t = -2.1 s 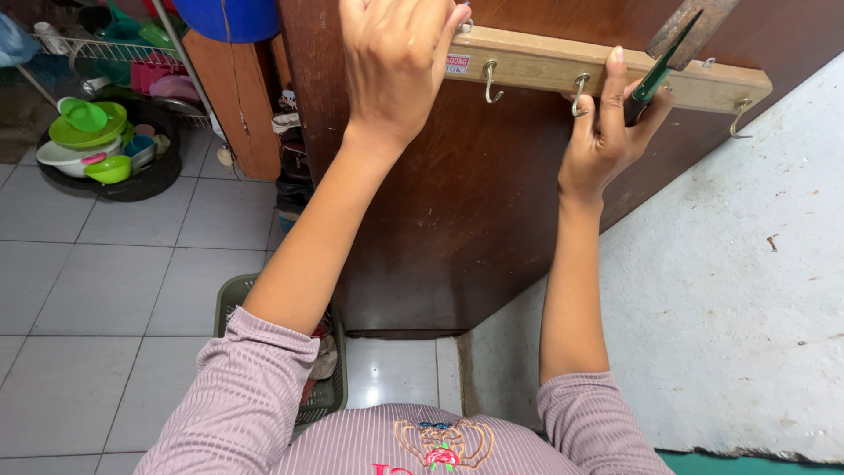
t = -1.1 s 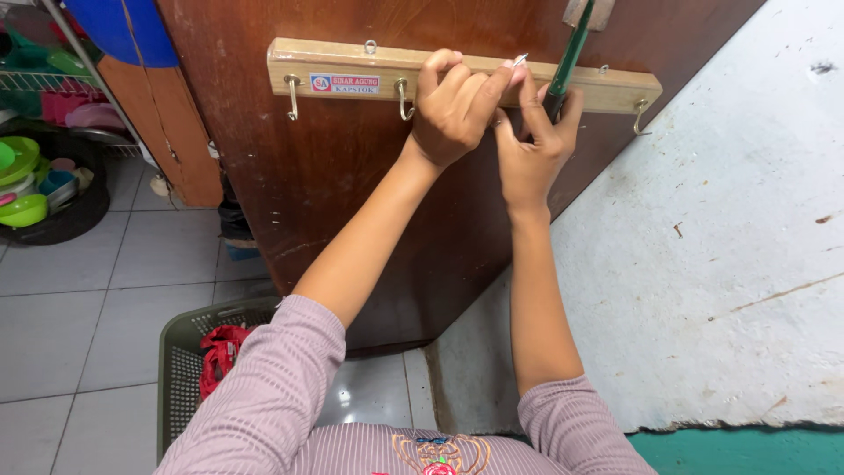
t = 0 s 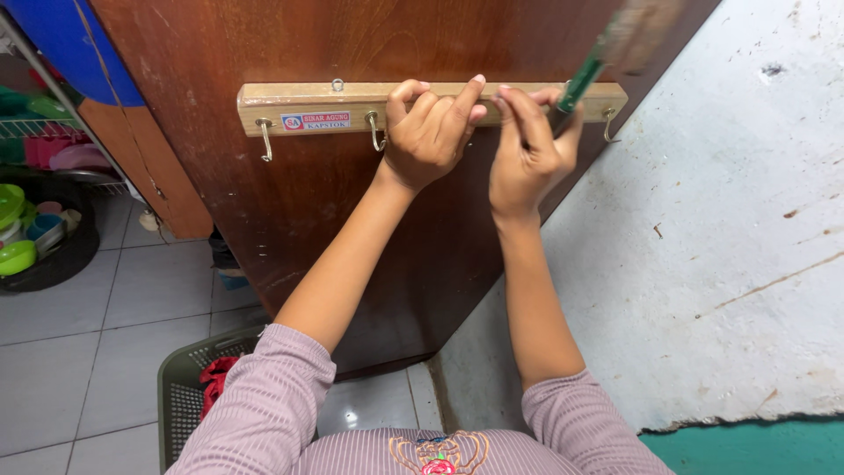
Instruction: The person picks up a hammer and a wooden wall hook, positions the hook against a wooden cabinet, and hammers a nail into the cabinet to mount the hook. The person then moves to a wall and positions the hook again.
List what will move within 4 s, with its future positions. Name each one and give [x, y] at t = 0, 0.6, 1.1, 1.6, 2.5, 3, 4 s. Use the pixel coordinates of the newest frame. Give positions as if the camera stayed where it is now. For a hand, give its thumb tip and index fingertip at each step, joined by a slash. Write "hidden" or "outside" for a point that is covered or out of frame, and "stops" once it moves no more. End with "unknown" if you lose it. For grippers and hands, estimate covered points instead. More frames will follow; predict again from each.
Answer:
wooden hook rack: [433, 107] [433, 101] [430, 91] [428, 90] [426, 87] [419, 88] [402, 90]
green-handled claw hammer: [582, 82] [675, 97] [646, 89] [646, 100] [683, 118] [669, 107] [655, 81]
small metal nail: [494, 98] hidden hidden hidden [585, 80] [570, 74] [553, 68]
left hand: [483, 102]/[478, 73] [498, 117]/[482, 74] [492, 109]/[474, 65] [485, 112]/[472, 66] [490, 108]/[474, 59] [485, 108]/[468, 60] [477, 111]/[461, 63]
right hand: [503, 98]/[507, 87] [595, 115]/[611, 89] [572, 93]/[585, 71] [572, 96]/[581, 77] [591, 88]/[600, 80] [580, 80]/[581, 82] [567, 71]/[563, 76]

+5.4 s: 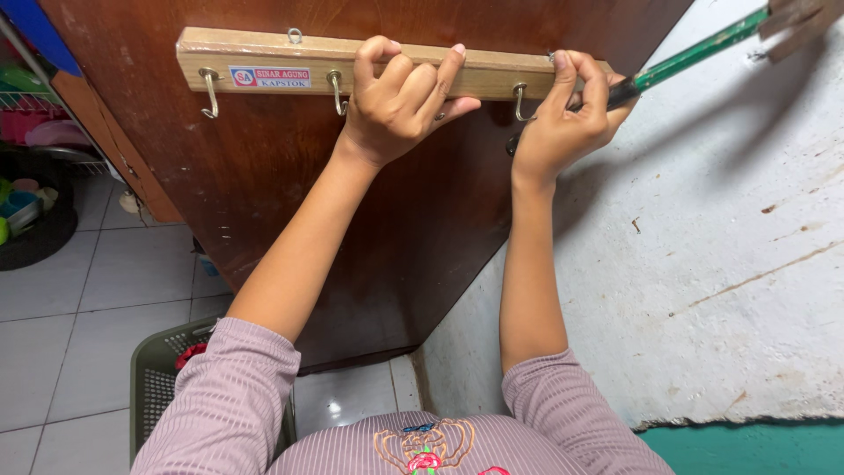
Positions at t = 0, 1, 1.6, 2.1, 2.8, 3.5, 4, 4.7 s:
wooden hook rack: [398, 70] [349, 215] [362, 251] [299, 175] [303, 168] [295, 167] [293, 164] [300, 166]
green-handled claw hammer: [659, 73] [645, 87] [606, 70] [603, 66] [607, 62] [603, 63] [603, 65] [594, 66]
small metal nail: [551, 55] [546, 85] [534, 54] [532, 53] [537, 46] [532, 49] [532, 49] [523, 52]
left hand: [473, 94]/[457, 43] [376, 227]/[334, 198] [348, 291]/[344, 258] [299, 212]/[309, 189] [305, 202]/[313, 185] [297, 199]/[308, 191] [296, 196]/[307, 203] [300, 196]/[311, 181]
right hand: [566, 53]/[563, 61] [562, 87]/[561, 94] [550, 58]/[546, 60] [538, 57]/[537, 63] [542, 54]/[539, 53] [539, 55]/[536, 55] [538, 53]/[536, 54] [531, 58]/[529, 59]

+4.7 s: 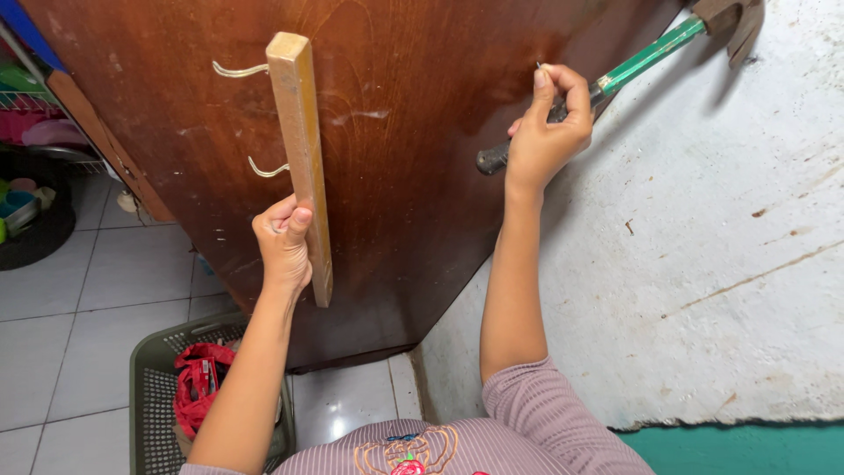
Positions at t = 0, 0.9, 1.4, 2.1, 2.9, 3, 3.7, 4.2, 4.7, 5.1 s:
wooden hook rack: [306, 178] [322, 346] outside outside hidden hidden hidden hidden hidden hidden
green-handled claw hammer: [613, 80] [420, 340] outside outside hidden hidden hidden hidden hidden hidden
left hand: [305, 210]/[317, 192] [313, 394]/[306, 364] outside outside unknown
right hand: [547, 71]/[544, 72] [387, 386]/[384, 386] outside outside unknown

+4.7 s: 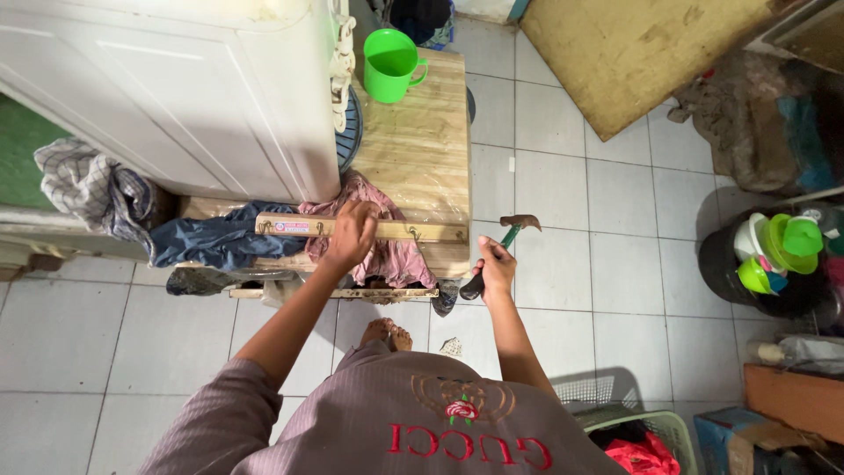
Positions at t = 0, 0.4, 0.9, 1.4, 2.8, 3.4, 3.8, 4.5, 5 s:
green-handled claw hammer: [496, 255] [522, 252] [517, 245] [512, 249] outside outside outside outside outside
small metal nail: hidden hidden hidden [460, 253] [584, 428] outside outside outside outside
left hand: [374, 210]/[377, 205] [415, 201]/[430, 184] [450, 200]/[476, 202] [449, 227]/[454, 246] [577, 422]/[581, 426] outside outside outside outside
right hand: [480, 237]/[479, 239] [515, 232]/[507, 235] [480, 244]/[480, 249] [465, 259]/[470, 263] [581, 444]/[591, 442] outside outside outside outside

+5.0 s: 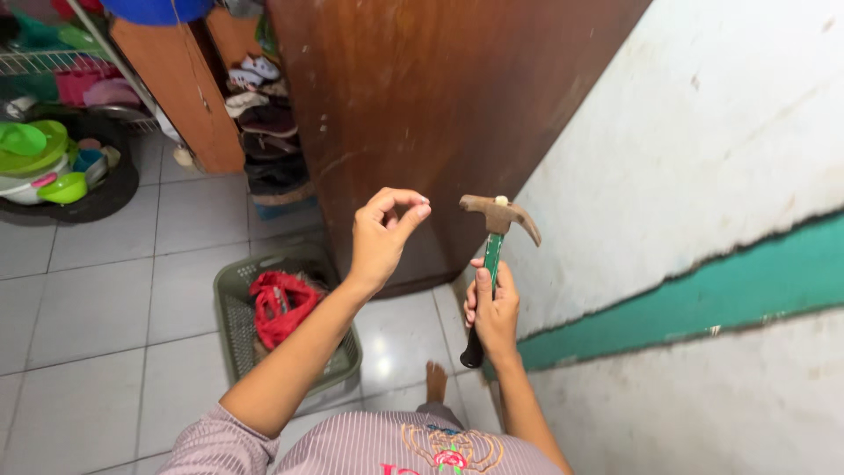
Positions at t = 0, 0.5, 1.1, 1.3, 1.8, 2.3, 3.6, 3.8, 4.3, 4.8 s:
green-handled claw hammer: [488, 273] [519, 200] [511, 165] [498, 147] [492, 141] [496, 138] [478, 113] stops
small metal nail: [427, 202] [445, 87] [429, 31] [451, 19] [462, 7] [454, 9] stops
left hand: [425, 206]/[422, 201] [446, 87]/[440, 87] [432, 30]/[426, 26] [451, 19]/[449, 11] [447, 16]/[460, 1] [441, 16]/[452, 3] [447, 21]/[448, 3] stops
right hand: [481, 270]/[472, 265] [509, 201]/[503, 196] [500, 168]/[494, 161] [485, 151]/[482, 143] [476, 147]/[475, 138] [481, 141]/[482, 133] [459, 107]/[468, 92] [459, 109]/[468, 95] stops

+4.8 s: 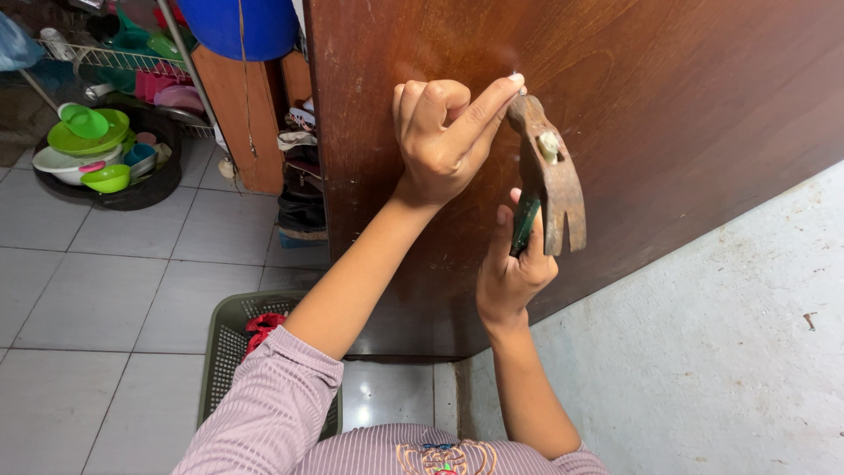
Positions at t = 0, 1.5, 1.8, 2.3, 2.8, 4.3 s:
left hand: [513, 96]/[515, 77] [510, 85]/[512, 70] [510, 83]/[512, 68] [504, 83]/[505, 67] [505, 81]/[506, 64] [510, 77]/[511, 60]

